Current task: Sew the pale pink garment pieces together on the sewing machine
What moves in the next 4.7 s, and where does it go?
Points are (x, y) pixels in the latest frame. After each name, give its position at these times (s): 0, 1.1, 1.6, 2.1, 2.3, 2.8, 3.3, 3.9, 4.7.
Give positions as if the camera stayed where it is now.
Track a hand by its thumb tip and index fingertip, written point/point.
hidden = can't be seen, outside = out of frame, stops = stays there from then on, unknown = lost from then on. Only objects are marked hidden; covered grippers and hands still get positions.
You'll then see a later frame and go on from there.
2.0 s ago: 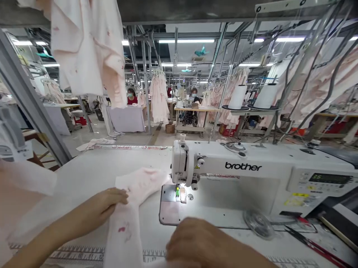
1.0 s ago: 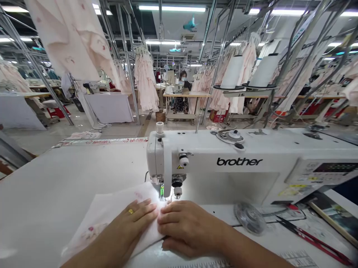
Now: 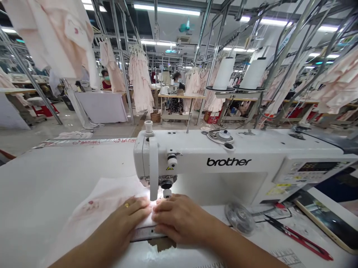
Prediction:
small pale pink ruffled garment piece: (103, 205) (102, 194) (99, 194) (77, 244) (77, 251) (82, 225) (83, 222) (84, 214) (90, 207)
left hand: (135, 214)/(154, 210) (134, 198)/(153, 194) (134, 196)/(152, 194) (122, 173)/(127, 170) (128, 214)/(131, 212) (140, 207)/(146, 203) (123, 229)/(153, 215) (130, 216)/(152, 205) (136, 213)/(152, 210)
right hand: (156, 229)/(156, 223) (155, 220)/(153, 204) (157, 215)/(156, 206) (156, 217)/(153, 208) (154, 223)/(155, 218) (155, 226)/(157, 215) (153, 226)/(154, 216) (159, 213)/(159, 217) (156, 221)/(157, 214)

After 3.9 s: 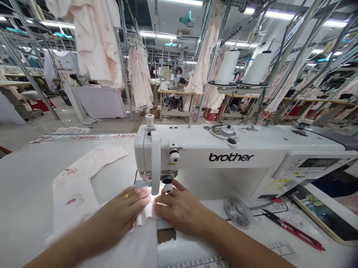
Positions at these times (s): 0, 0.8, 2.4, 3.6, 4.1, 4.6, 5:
small pale pink ruffled garment piece: (84, 208) (91, 202) (108, 223) (113, 233) (114, 241) hidden hidden
left hand: (130, 210)/(153, 200) (136, 207)/(153, 205) outside/(107, 261) outside unknown
right hand: (160, 208)/(160, 212) (156, 215)/(157, 208) (142, 249)/(141, 225) (157, 224)/(147, 211) (153, 222)/(148, 214) unknown

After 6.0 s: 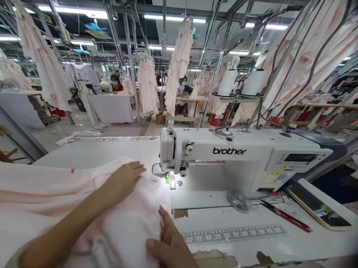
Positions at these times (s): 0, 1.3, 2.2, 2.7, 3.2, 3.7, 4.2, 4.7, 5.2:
large pale pink garment piece: (92, 216) (118, 184) (116, 190) (117, 190) (121, 187) (119, 188) (119, 192) (123, 190) (126, 189)
left hand: (138, 176)/(145, 173) (160, 183)/(157, 187) (159, 188)/(160, 191) (159, 186)/(160, 189) (159, 180)/(160, 186) (158, 205)/(169, 188) (164, 214)/(174, 203) (159, 224)/(172, 204) (153, 197)/(155, 196)
right hand: (150, 246)/(155, 205) (170, 209)/(175, 210) (171, 202)/(166, 198) (171, 202)/(167, 197) (172, 196)/(171, 192) (175, 245)/(176, 240) (172, 246)/(174, 238) (174, 243)/(172, 235) (173, 237)/(181, 236)

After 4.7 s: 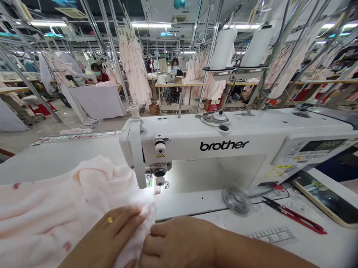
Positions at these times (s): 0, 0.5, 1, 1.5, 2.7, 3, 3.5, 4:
large pale pink garment piece: (70, 214) (71, 215) (70, 220) (65, 217) (75, 214) (77, 212) (80, 210) (75, 209)
left hand: (132, 247)/(149, 220) (126, 211)/(129, 208) (123, 217)/(138, 203) (137, 211)/(144, 215) (138, 207)/(142, 202) (131, 215)/(145, 213) (142, 212)/(148, 218) (136, 206)/(152, 205)
right hand: outside/(150, 259) (150, 265)/(161, 261) (153, 217)/(153, 217) (157, 217)/(159, 218) (159, 212)/(155, 212) (161, 225)/(157, 220) (161, 221)/(165, 226) (158, 219)/(161, 218)

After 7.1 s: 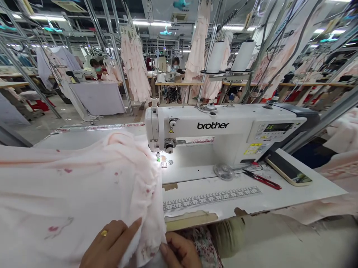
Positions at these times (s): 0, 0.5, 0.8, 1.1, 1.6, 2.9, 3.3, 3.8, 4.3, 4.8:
large pale pink garment piece: hidden hidden (97, 195) (95, 187) (100, 178) (107, 170) (105, 172) (104, 170) (104, 170) (102, 165)

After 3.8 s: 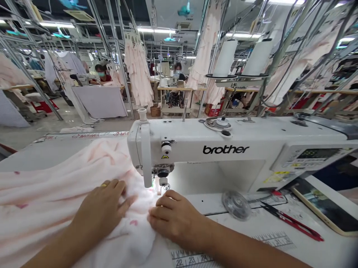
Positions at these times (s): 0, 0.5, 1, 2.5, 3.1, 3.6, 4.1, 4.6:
large pale pink garment piece: (70, 205) (71, 204) (74, 193) (82, 200) (90, 198) (90, 196) (80, 198) (77, 199)
left hand: (131, 192)/(123, 198) (127, 195)/(129, 195) (131, 177)/(141, 180) (141, 190)/(133, 201) (144, 203)/(149, 200) (144, 205)/(155, 205) (137, 198)/(151, 198) (139, 192)/(151, 192)
right hand: (154, 220)/(154, 222) (153, 218)/(155, 222) (158, 203)/(160, 211) (163, 203)/(160, 206) (163, 213)/(161, 216) (164, 215)/(164, 217) (159, 201)/(156, 196) (158, 211)/(159, 209)

